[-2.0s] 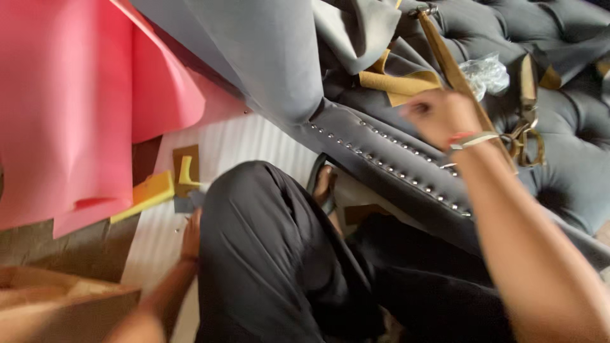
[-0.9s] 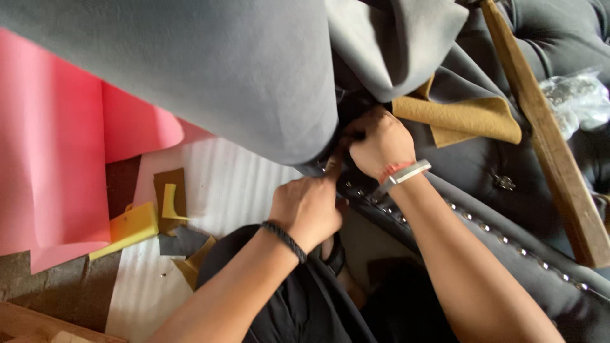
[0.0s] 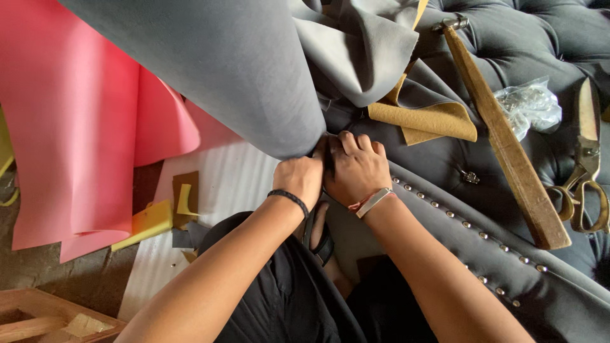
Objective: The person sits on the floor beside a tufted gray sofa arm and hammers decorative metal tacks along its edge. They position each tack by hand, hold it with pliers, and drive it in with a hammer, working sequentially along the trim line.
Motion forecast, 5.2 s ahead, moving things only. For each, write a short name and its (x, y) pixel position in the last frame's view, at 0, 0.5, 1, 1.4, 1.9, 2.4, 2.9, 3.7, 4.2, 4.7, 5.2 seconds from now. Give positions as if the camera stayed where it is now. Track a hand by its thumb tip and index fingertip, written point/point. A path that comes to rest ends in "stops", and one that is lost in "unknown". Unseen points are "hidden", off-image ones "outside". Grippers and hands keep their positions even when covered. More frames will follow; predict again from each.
left hand: (312, 164)/(320, 136) (319, 170)/(324, 131) (323, 183)/(322, 130) (323, 184)/(324, 131) (322, 184)/(324, 131) (319, 175)/(329, 128) (319, 193)/(324, 141) (328, 192)/(327, 143) (317, 182)/(328, 135) (311, 172)/(328, 131) (310, 175)/(321, 132)
right hand: (327, 163)/(331, 139) (404, 165)/(406, 155) (476, 175)/(477, 173) (478, 181)/(478, 177) (467, 180)/(479, 175) (413, 155)/(408, 152) (349, 126)/(346, 137) (344, 137)/(335, 134) (345, 133)/(339, 130) (392, 133)/(378, 139) (376, 140)/(371, 137)

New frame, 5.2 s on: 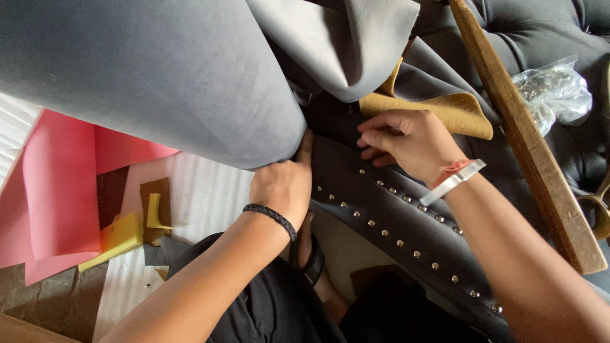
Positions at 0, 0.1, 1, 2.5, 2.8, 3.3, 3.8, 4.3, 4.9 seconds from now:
wooden-handled hammer: (520, 124) (520, 124) (520, 124) (520, 124) (520, 124) (520, 124) (520, 124) (535, 164) (423, 273)
slim metal pliers: (294, 250) (293, 248) hidden (300, 236) stops
left hand: (292, 178)/(302, 127) (295, 173)/(302, 128) (303, 184)/(309, 127) (306, 180)/(308, 128) (308, 167)/(310, 119) (310, 179)/(310, 125) (302, 180)/(313, 129) (305, 173)/(312, 124) (302, 180)/(313, 126)
right hand: (367, 135)/(361, 130) (353, 135)/(348, 128) (333, 119)/(329, 118) (325, 124)/(334, 127) (334, 130)/(340, 129) (339, 128)/(342, 124) (501, 128)/(524, 107) (520, 190)/(535, 184) (424, 264)/(410, 259)

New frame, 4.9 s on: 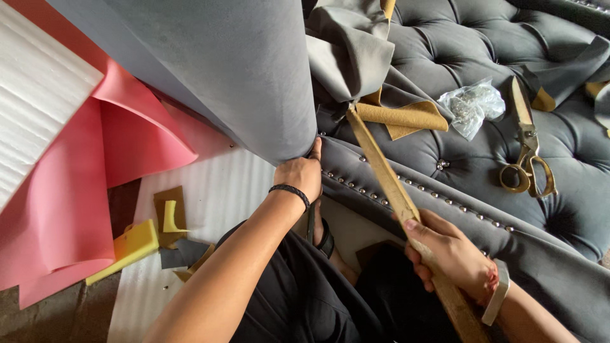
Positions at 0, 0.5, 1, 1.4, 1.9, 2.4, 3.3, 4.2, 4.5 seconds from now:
wooden-handled hammer: (410, 219) (446, 131) (445, 136) stops
gray fabric scrap: (351, 52) (351, 52) (351, 52) (351, 52) (351, 52) (351, 52) (352, 16) outside outside
mustard-backed fabric scrap: (400, 116) (400, 116) (400, 116) (400, 116) (400, 116) (400, 116) (400, 116) (395, 68) (396, 61)
left hand: (308, 175)/(314, 133) (311, 176)/(314, 132) (315, 185)/(313, 138) (315, 184)/(312, 135) (310, 180)/(316, 137) (315, 178)/(318, 130) (318, 180)/(316, 136) (323, 184)/(316, 143) (324, 186)/(315, 144)
right hand: (408, 219)/(397, 223) (424, 161)/(423, 142) (343, 140)/(323, 132) (339, 133)/(334, 131) (328, 134)/(325, 136) (333, 120)/(329, 125) (327, 82)/(324, 89) (394, 106)/(390, 113) (356, 53)/(356, 56)

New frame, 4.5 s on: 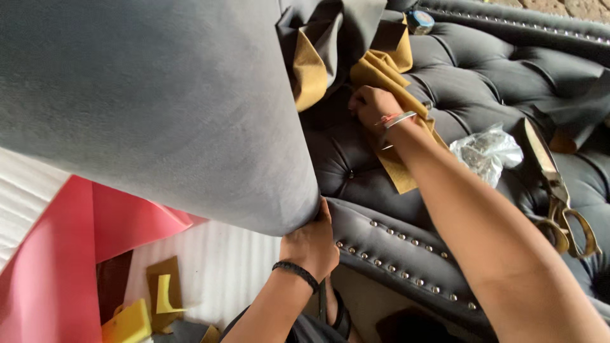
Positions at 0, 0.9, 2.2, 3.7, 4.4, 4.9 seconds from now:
wooden-handled hammer: (465, 198) (465, 198) (465, 198) (465, 198) (482, 214) (443, 316)
mustard-backed fabric scrap: (396, 110) (402, 146) stops
slim metal pliers: (322, 297) (323, 297) (325, 292) (321, 283) (321, 283) (318, 277)
left hand: (331, 245)/(318, 198) (323, 242)/(317, 193) (323, 243)/(317, 190) (313, 231)/(318, 195) (312, 222)/(315, 188) (310, 220)/(314, 186)
right hand: (352, 101)/(351, 103) (367, 197)/(364, 196) (334, 200)/(335, 194) (320, 192)/(320, 193) (467, 233)/(495, 216) (430, 324)/(440, 323)

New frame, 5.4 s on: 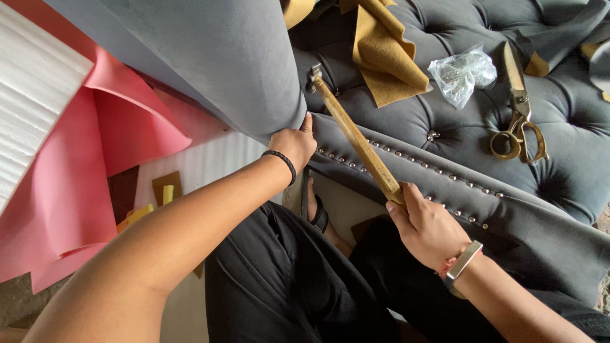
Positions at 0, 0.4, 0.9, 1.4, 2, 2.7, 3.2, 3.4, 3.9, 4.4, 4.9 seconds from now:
wooden-handled hammer: (386, 181) (388, 184) (387, 186) (388, 188) (388, 181) (370, 195) (365, 198) (369, 191) (368, 192) (366, 200) (358, 197)
slim metal pliers: (305, 192) (304, 193) (306, 191) (304, 190) (304, 193) (305, 202) (306, 202) (305, 204) (305, 207) stops
left hand: (302, 139)/(305, 108) (294, 147)/(306, 108) (294, 148)/(306, 118) (291, 145)/(303, 127) (301, 148)/(299, 117) (302, 158)/(299, 112) (303, 162)/(298, 113) (303, 164)/(301, 120) (304, 170)/(297, 126) stops
right hand: (389, 204)/(400, 197) (388, 202)/(401, 195) (390, 205)/(403, 192) (387, 204)/(400, 200) (388, 200)/(398, 212) (376, 218)/(385, 207) (371, 222)/(379, 212) (370, 222)/(379, 211) (368, 224)/(378, 210) (361, 229)/(373, 214) (355, 224)/(368, 216)

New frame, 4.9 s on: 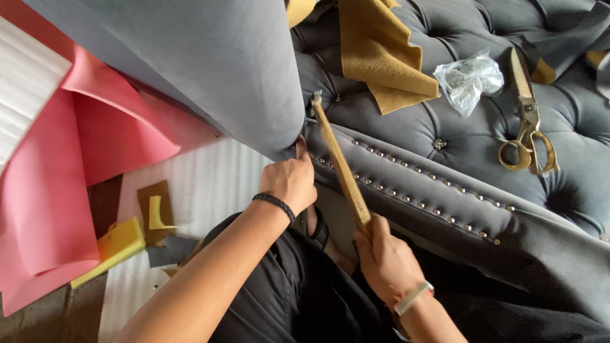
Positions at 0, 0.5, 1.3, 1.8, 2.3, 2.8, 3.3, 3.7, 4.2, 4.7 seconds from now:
wooden-handled hammer: (360, 210) (391, 188) (421, 163) (421, 163) (421, 163) (421, 163) (421, 163) (421, 163) (417, 157) (452, 111)
slim metal pliers: (303, 222) (302, 221) (300, 197) (300, 201) (302, 206) (293, 194) (294, 197) (295, 201) (303, 209) (305, 219)
left hand: (305, 183)/(297, 135) (300, 177)/(290, 131) (296, 189)/(293, 180) (296, 189)/(298, 170) (318, 137)/(318, 135) (302, 121)/(302, 123) (304, 104)/(303, 103) (310, 131)/(308, 131) (327, 133)/(328, 135) (326, 129)/(329, 129)
right hand: (357, 237)/(370, 229) (391, 212)/(407, 197) (302, 175)/(298, 136) (327, 169)/(321, 128) (330, 187)/(338, 137) (332, 168)/(341, 142) (326, 173)/(331, 138) (324, 178)/(328, 134) (407, 167)/(423, 146) (459, 130)/(460, 120)

